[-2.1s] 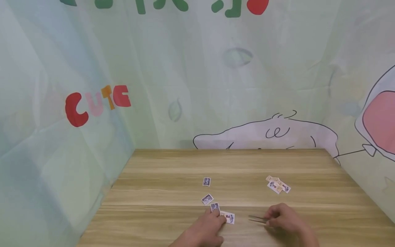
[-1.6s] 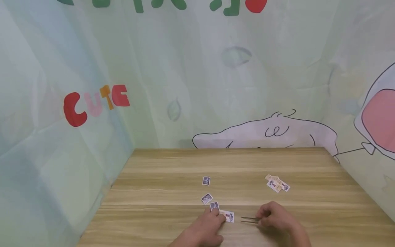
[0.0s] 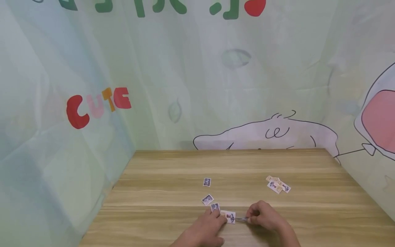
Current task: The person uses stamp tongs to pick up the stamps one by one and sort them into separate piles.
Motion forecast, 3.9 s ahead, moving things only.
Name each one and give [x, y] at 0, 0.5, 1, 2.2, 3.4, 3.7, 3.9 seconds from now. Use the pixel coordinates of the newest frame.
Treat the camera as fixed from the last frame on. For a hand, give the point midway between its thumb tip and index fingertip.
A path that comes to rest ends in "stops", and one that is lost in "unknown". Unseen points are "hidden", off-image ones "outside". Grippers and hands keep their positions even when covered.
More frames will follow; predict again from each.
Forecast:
metal stamp tongs: [243, 220] [247, 218] [249, 219] [267, 217] [288, 209] [291, 205] [292, 203]
large orange and white stamp: [228, 217] [231, 216] [233, 215] [252, 209] [272, 200] [276, 197] [277, 195]
left hand: [217, 229] [213, 227] [211, 224] [203, 217] [198, 215] stops
right hand: [239, 218] [243, 219] [245, 218] [262, 217] [283, 210] [287, 207] [288, 206]

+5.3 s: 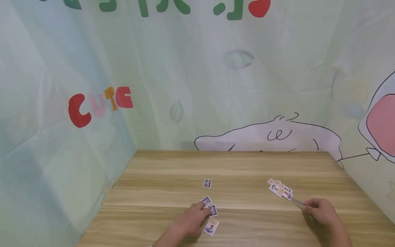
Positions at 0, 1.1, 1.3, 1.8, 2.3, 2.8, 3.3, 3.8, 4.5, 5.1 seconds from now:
metal stamp tongs: [299, 204] [298, 205] [293, 205] [284, 203] [274, 205] [262, 205] [252, 205] [242, 206] [231, 208] [226, 209]
right hand: [295, 205] [295, 209] [292, 209] [281, 207] [271, 207] [260, 207] [250, 207] [240, 207] [230, 208] [226, 208]

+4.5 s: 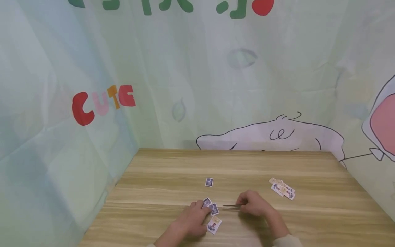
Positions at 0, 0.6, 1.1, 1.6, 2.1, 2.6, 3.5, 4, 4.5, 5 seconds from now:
metal stamp tongs: [233, 207] [228, 207] [226, 208] [227, 208] [230, 208] [232, 203] [232, 193] [227, 189] [225, 187] [225, 186]
small purple stamp: [214, 209] [214, 209] [214, 209] [214, 208] [216, 208] [219, 201] [218, 190] [215, 185] stops
right hand: [232, 207] [227, 207] [225, 207] [225, 207] [227, 208] [231, 203] [229, 194] [224, 190] [221, 189] [221, 188]

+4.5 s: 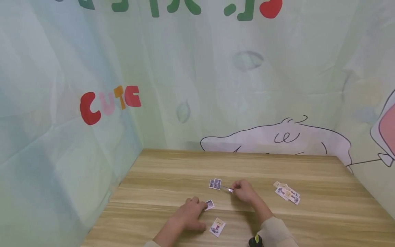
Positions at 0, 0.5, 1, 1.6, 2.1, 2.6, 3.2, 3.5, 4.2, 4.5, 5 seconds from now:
metal stamp tongs: [228, 189] [229, 188] [230, 188] [226, 187] [225, 188] [228, 194] [225, 203] [222, 204] [222, 204] [222, 203] [225, 201]
right hand: [225, 191] [225, 190] [226, 190] [222, 188] [223, 189] [226, 195] [225, 202] [222, 203] [220, 204] [222, 202] [224, 200]

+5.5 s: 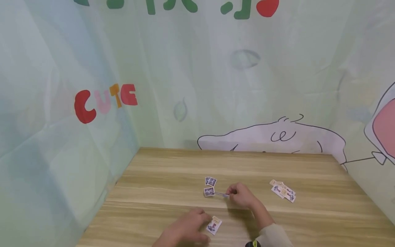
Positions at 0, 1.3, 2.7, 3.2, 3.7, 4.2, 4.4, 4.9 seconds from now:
metal stamp tongs: [223, 195] [221, 189] [224, 195] [227, 203] [229, 208] [232, 218] [233, 221] [234, 224]
small purple stamp: [209, 192] [210, 184] stops
right hand: [222, 195] [219, 189] [223, 197] [225, 205] [227, 210] [231, 219] [232, 222] [232, 225]

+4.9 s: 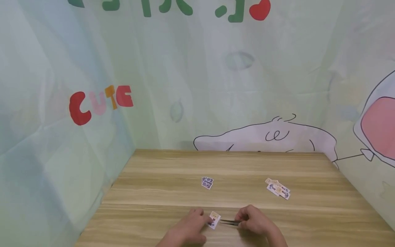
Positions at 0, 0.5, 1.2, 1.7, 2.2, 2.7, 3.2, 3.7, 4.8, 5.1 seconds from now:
metal stamp tongs: [231, 222] [230, 222] [228, 221] [230, 219] [231, 216] [242, 216] [253, 214] [263, 211] [283, 202] [286, 202]
large orange and white stamp: [214, 220] [214, 219] [214, 219] [216, 216] [218, 216] [230, 215] [240, 212] [250, 207] [271, 197] [275, 196]
left hand: [201, 229] [202, 228] [202, 228] [203, 228] [204, 224] [210, 218] [216, 214] [222, 211] [233, 208] [237, 208]
right hand: [230, 223] [229, 222] [225, 221] [227, 220] [230, 217] [238, 217] [247, 214] [258, 212] [278, 202] [281, 202]

